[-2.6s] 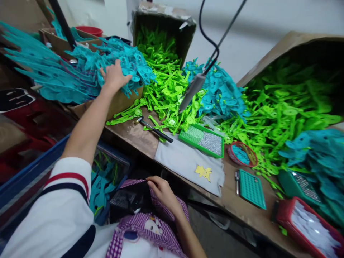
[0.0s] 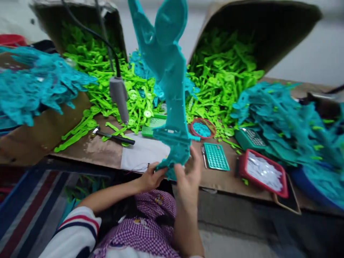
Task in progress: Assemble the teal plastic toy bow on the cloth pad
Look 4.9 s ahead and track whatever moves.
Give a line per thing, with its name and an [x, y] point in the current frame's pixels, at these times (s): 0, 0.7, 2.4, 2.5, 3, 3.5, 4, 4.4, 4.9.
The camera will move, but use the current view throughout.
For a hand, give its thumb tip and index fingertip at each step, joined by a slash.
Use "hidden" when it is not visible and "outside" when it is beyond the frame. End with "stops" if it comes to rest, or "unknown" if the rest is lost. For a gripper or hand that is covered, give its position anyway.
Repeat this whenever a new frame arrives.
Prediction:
teal plastic bow half: [175, 115] [168, 119] stops
left hand: [164, 175]/[168, 168] [170, 154]/[165, 134] stops
right hand: [177, 157]/[171, 150] [208, 152]/[204, 151] [223, 149]/[220, 149] [210, 148]/[207, 147] [173, 136]/[171, 138] [178, 135]/[175, 134] [173, 138]/[169, 135] [227, 140]/[223, 142] [211, 155]/[221, 147]

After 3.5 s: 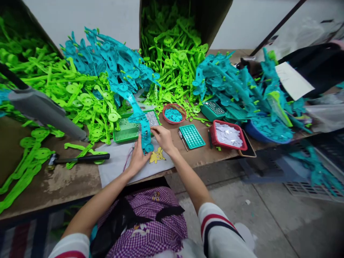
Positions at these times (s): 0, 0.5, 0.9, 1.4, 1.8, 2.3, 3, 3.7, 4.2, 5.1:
teal plastic bow half: [138, 116] [139, 117] [139, 119] [139, 118] [140, 117] [140, 118] [140, 115] [140, 116] [140, 116] [161, 142]
empty teal battery tray: [192, 137] [192, 137] [192, 137] [192, 135] [238, 116] [247, 114] [234, 115] stops
thin red and blue LED wire: [127, 158] [127, 158] [127, 158] [127, 158] [127, 158] [127, 158] [127, 158] [127, 158] [127, 158] [138, 185]
left hand: [151, 152]/[140, 134] [152, 152]/[140, 134] [151, 152]/[140, 134] [152, 152]/[139, 134] [153, 151]/[139, 135] [152, 151]/[139, 135] [152, 152]/[141, 134] [152, 152]/[142, 134] [152, 152]/[142, 135] [147, 202]/[140, 180]
right hand: [152, 130]/[149, 130] [148, 135]/[144, 134] [196, 120]/[194, 122] [187, 138]/[193, 127] [224, 120]/[227, 117] [227, 108]/[225, 110] [185, 128]/[183, 130] [149, 133]/[147, 133] [149, 138]/[144, 135] [170, 154]/[168, 145]

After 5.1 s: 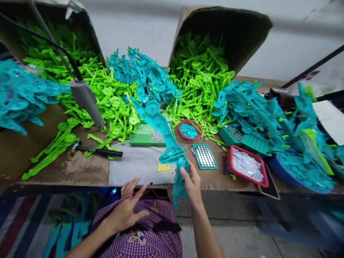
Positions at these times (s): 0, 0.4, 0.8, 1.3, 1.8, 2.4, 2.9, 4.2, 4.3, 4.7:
teal plastic bow half: [172, 152] [155, 165] [155, 162] stops
thin red and blue LED wire: [141, 188] [130, 183] [142, 163] [151, 167] [153, 169] [144, 182] [149, 179] [146, 175] [150, 176] [154, 183]
left hand: [146, 208]/[144, 183] [130, 184]/[135, 181] [142, 165]/[139, 161] [157, 170]/[155, 170] [156, 171]/[156, 172] [156, 195]/[159, 191] [118, 182]/[127, 170] [116, 179]/[120, 178] [111, 181]/[114, 180] [102, 177]/[100, 172]
right hand: [179, 166]/[179, 156] [168, 165]/[164, 158] [150, 170]/[148, 169] [157, 165]/[157, 168] [157, 167]/[156, 171] [138, 188]/[138, 180] [177, 174]/[166, 178] [180, 168]/[177, 171] [198, 174]/[196, 176] [221, 193]/[223, 197]

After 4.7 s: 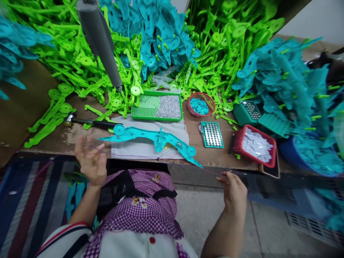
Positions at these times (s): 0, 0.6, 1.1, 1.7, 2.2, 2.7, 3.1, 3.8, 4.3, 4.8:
thin red and blue LED wire: [159, 159] [146, 163] [160, 168] [156, 170] [164, 149] [161, 148] [160, 148] [159, 146] [159, 150] [158, 141]
left hand: [104, 152]/[102, 146] [145, 171]/[150, 170] [143, 179]/[152, 175] [151, 168]/[152, 170] [153, 150]/[148, 143] [158, 142]/[153, 143] [158, 143]/[152, 143] [158, 143]/[155, 143] [154, 153]/[155, 152] [149, 141]/[148, 142]
right hand: [227, 171]/[227, 174] [151, 168]/[146, 162] [174, 163]/[176, 168] [155, 174]/[153, 175] [174, 145]/[172, 147] [168, 147]/[167, 150] [166, 148]/[166, 149] [163, 147]/[162, 146] [164, 145]/[162, 147] [166, 145]/[163, 142]

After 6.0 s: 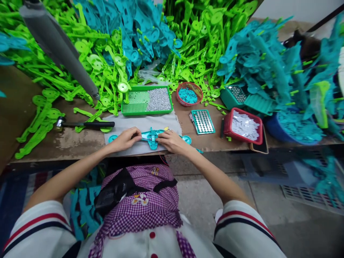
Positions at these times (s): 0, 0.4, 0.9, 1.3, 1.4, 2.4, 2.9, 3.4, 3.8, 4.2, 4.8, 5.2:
lime green plastic bow limb: hidden hidden hidden hidden hidden hidden [88, 114] [88, 114] [88, 114] [89, 116] [82, 105] [110, 130]
thin red and blue LED wire: [148, 136] [120, 135] [105, 149] [86, 144] [81, 146] [87, 138] [82, 144] [85, 144] [82, 144] hidden hidden hidden
left hand: [142, 137]/[140, 137] [108, 134]/[107, 135] [103, 149]/[101, 148] [74, 146]/[72, 147] [71, 142]/[68, 143] [78, 131]/[76, 132] [74, 136]/[72, 135] [83, 148]/[93, 147] [83, 145]/[91, 144] [99, 114]/[98, 108] [98, 105]/[104, 100] [114, 138]/[123, 134]
right hand: [158, 142]/[154, 142] [164, 142]/[159, 140] [163, 153]/[163, 151] [153, 127]/[153, 128] [151, 127]/[151, 128] [192, 115]/[193, 118] [143, 141]/[141, 131] [145, 136]/[144, 128] [145, 135]/[144, 128] [145, 135]/[144, 128] [145, 135]/[144, 128] [134, 145]/[128, 139]

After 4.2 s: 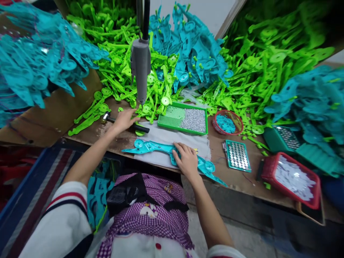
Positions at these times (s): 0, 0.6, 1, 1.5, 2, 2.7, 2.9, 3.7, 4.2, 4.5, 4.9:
lime green plastic bow limb: [128, 117] [128, 107] [148, 137] [173, 136] [180, 162] [172, 154] [171, 153] [132, 140] [130, 138] stops
thin red and blue LED wire: hidden hidden hidden hidden hidden hidden hidden [123, 153] [126, 163] [135, 170] [126, 160]
left hand: [137, 119]/[137, 112] [140, 111]/[145, 108] [148, 145]/[159, 144] [140, 125]/[142, 121] [133, 131]/[134, 129] [128, 138]/[129, 138] [126, 136]/[125, 138] [124, 151]/[123, 145] [129, 162]/[125, 153] [127, 165]/[123, 156] [127, 158]/[127, 157]
right hand: [173, 150]/[172, 143] [173, 151]/[173, 143] [167, 159]/[162, 150] [189, 141]/[188, 133] [199, 166]/[193, 162] [192, 160]/[186, 156] [191, 161]/[186, 156] [139, 153]/[135, 151] [141, 151]/[137, 149] [139, 153]/[135, 141] [141, 152]/[138, 141]

